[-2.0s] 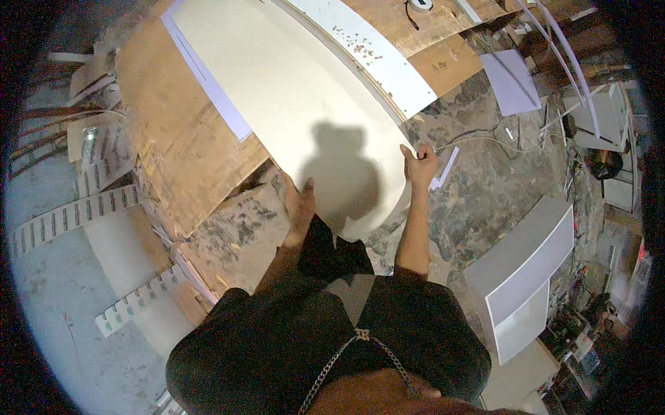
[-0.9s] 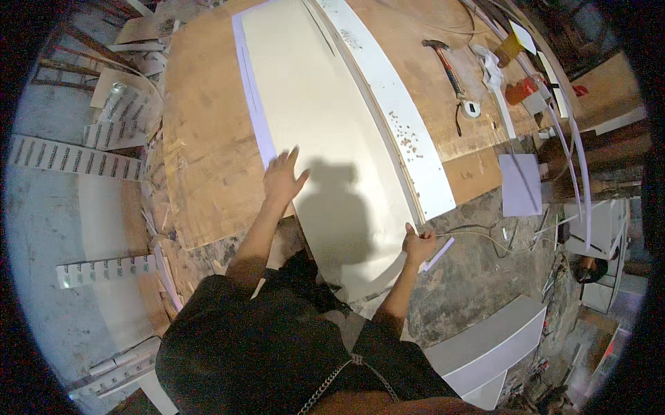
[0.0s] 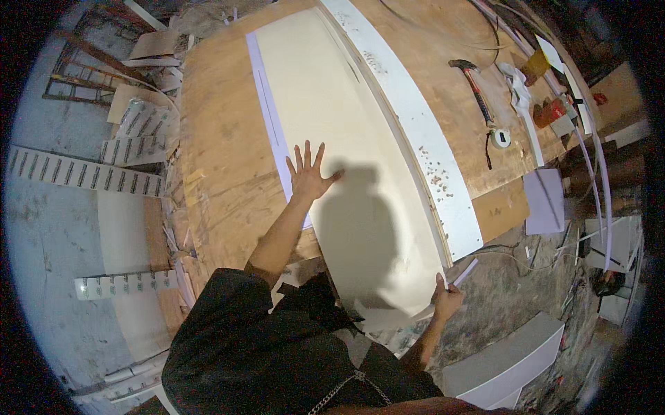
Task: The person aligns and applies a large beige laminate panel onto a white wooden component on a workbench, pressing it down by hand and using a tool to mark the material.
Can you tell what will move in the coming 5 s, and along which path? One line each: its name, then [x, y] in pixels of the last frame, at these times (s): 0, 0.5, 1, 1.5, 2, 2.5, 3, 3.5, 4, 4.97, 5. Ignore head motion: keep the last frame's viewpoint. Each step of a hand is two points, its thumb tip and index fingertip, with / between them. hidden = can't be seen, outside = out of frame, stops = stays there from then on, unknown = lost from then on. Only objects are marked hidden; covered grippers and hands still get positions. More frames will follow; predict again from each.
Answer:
large beige laminate panel: [345, 156] [339, 146] [342, 146] [342, 153] [340, 154] [342, 147] [344, 166] [341, 170] [344, 167] [336, 137] [336, 137]
right hand: [441, 275]/[443, 293] [430, 282]/[435, 283] [434, 268]/[440, 290] [435, 284]/[439, 292] [433, 267]/[439, 287] [430, 257]/[451, 273] [425, 276]/[434, 283] [432, 315]/[433, 322] [442, 311]/[452, 320] [438, 268]/[444, 288] [438, 267]/[445, 286]

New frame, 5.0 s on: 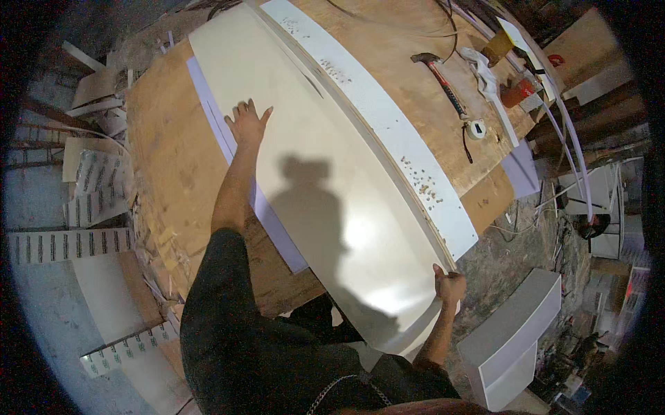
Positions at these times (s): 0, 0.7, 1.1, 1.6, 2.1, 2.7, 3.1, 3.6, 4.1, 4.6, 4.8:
large beige laminate panel: [311, 162] [335, 208] [321, 202] [330, 197] [314, 172] [305, 160] [328, 185] [324, 186] [304, 159] [302, 154] [308, 155]
small dark marking tool: hidden hidden [467, 330] [481, 331] [474, 310] [420, 333] [432, 333] [425, 319] hidden hidden hidden
left hand: [271, 113]/[250, 98] [316, 189]/[296, 159] unknown
right hand: [438, 267]/[448, 282] [440, 310]/[444, 310] [449, 331]/[455, 335] [467, 329]/[472, 334] [457, 307]/[469, 318] [417, 323]/[421, 323] [422, 323]/[432, 318] [416, 309]/[425, 303] [404, 287]/[403, 285] [377, 289]/[375, 291] [377, 298]/[373, 302]

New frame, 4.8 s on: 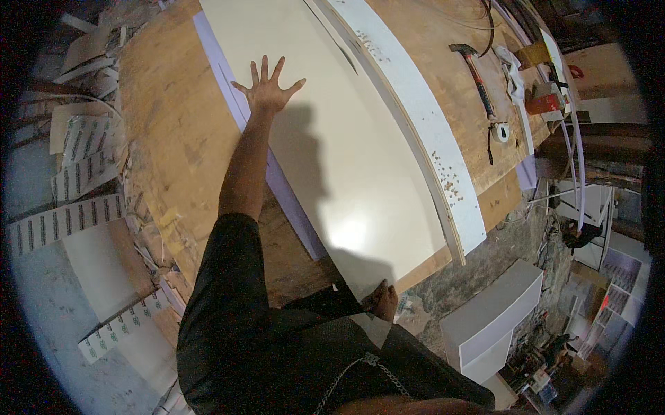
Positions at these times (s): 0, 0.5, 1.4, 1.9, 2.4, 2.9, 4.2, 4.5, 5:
large beige laminate panel: [324, 127] [316, 117] [299, 86] [305, 68] [297, 52] [289, 37] [290, 31] [247, 74] [282, 147]
small dark marking tool: hidden hidden hidden [309, 198] [283, 155] [276, 126] [263, 124] hidden hidden
right hand: [386, 281]/[380, 283] [370, 274]/[376, 270] [336, 215]/[338, 219] [329, 177]/[324, 180] [301, 136]/[299, 140] [288, 110]/[286, 113] [271, 105]/[272, 116] [245, 211]/[237, 216] [367, 336]/[372, 324]

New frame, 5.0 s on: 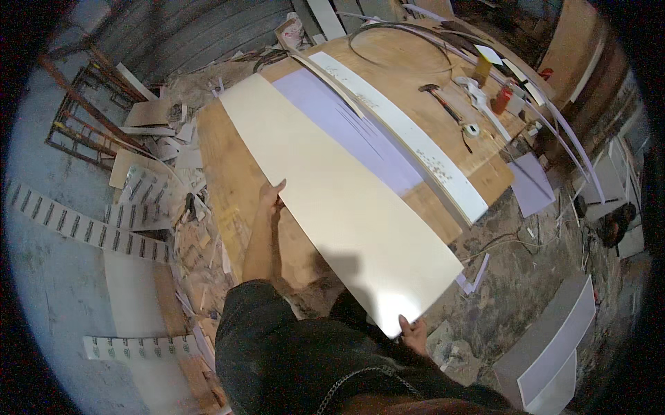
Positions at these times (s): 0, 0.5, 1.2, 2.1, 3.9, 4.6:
large beige laminate panel: [324, 187] [353, 245] [314, 168] [265, 131] stops
left hand: [283, 179]/[283, 178] [388, 336]/[387, 324] [316, 333]/[318, 332] [234, 101]/[245, 109] [221, 60]/[229, 55] [268, 190]/[278, 201]
right hand: [399, 319]/[406, 313] [444, 385]/[449, 383] [366, 301]/[394, 278] [279, 331]/[301, 342] [195, 258]/[201, 269] [283, 346]/[293, 354]

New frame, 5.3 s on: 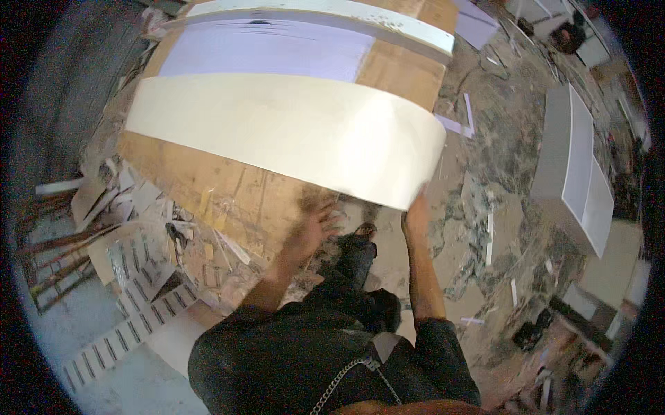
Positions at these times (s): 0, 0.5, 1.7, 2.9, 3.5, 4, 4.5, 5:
large beige laminate panel: [296, 127] [310, 129] [412, 148] [371, 93] [362, 84] [353, 79] [346, 78] [342, 81]
left hand: [270, 197]/[277, 194] [261, 140]/[253, 145] [344, 209]/[342, 188] [324, 100]/[293, 113] [322, 97]/[291, 109] [312, 95]/[282, 107] [304, 93]/[276, 106] [300, 95]/[273, 109]
right hand: [410, 201]/[424, 181] [407, 210]/[418, 194] [484, 114]/[481, 117] [452, 95]/[463, 99] [451, 77]/[465, 83] [445, 81]/[446, 71] [438, 82]/[439, 68] [452, 82]/[458, 85]

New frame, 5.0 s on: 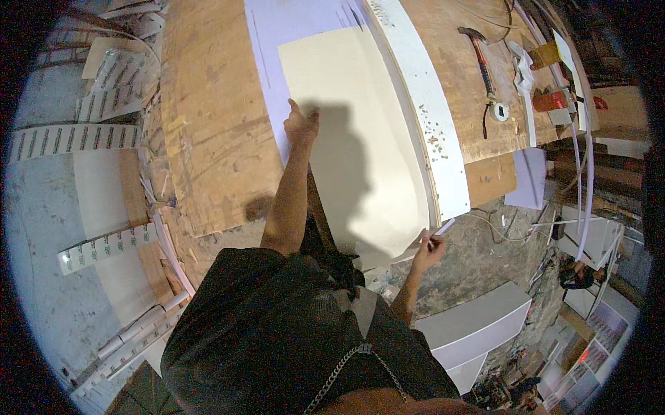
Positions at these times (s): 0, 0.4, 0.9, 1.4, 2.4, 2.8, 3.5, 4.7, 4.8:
large beige laminate panel: [355, 140] [357, 139] [355, 133] [354, 129] [348, 110] [345, 108] [347, 107] [342, 97] [342, 96]
left hand: [317, 113]/[289, 101] [318, 104]/[289, 92] [312, 93]/[284, 83] [310, 85]/[282, 75] [302, 59]/[275, 50] [299, 57]/[274, 49] [302, 51]/[274, 47] [294, 34]/[270, 27] [293, 33]/[270, 27]
right hand: [428, 233]/[432, 237] [426, 233]/[429, 242] [424, 223]/[435, 237] [422, 224]/[428, 232] [427, 219]/[428, 231] [427, 217]/[436, 233] [363, 188]/[388, 163] [359, 156]/[378, 130] [358, 154]/[377, 128]

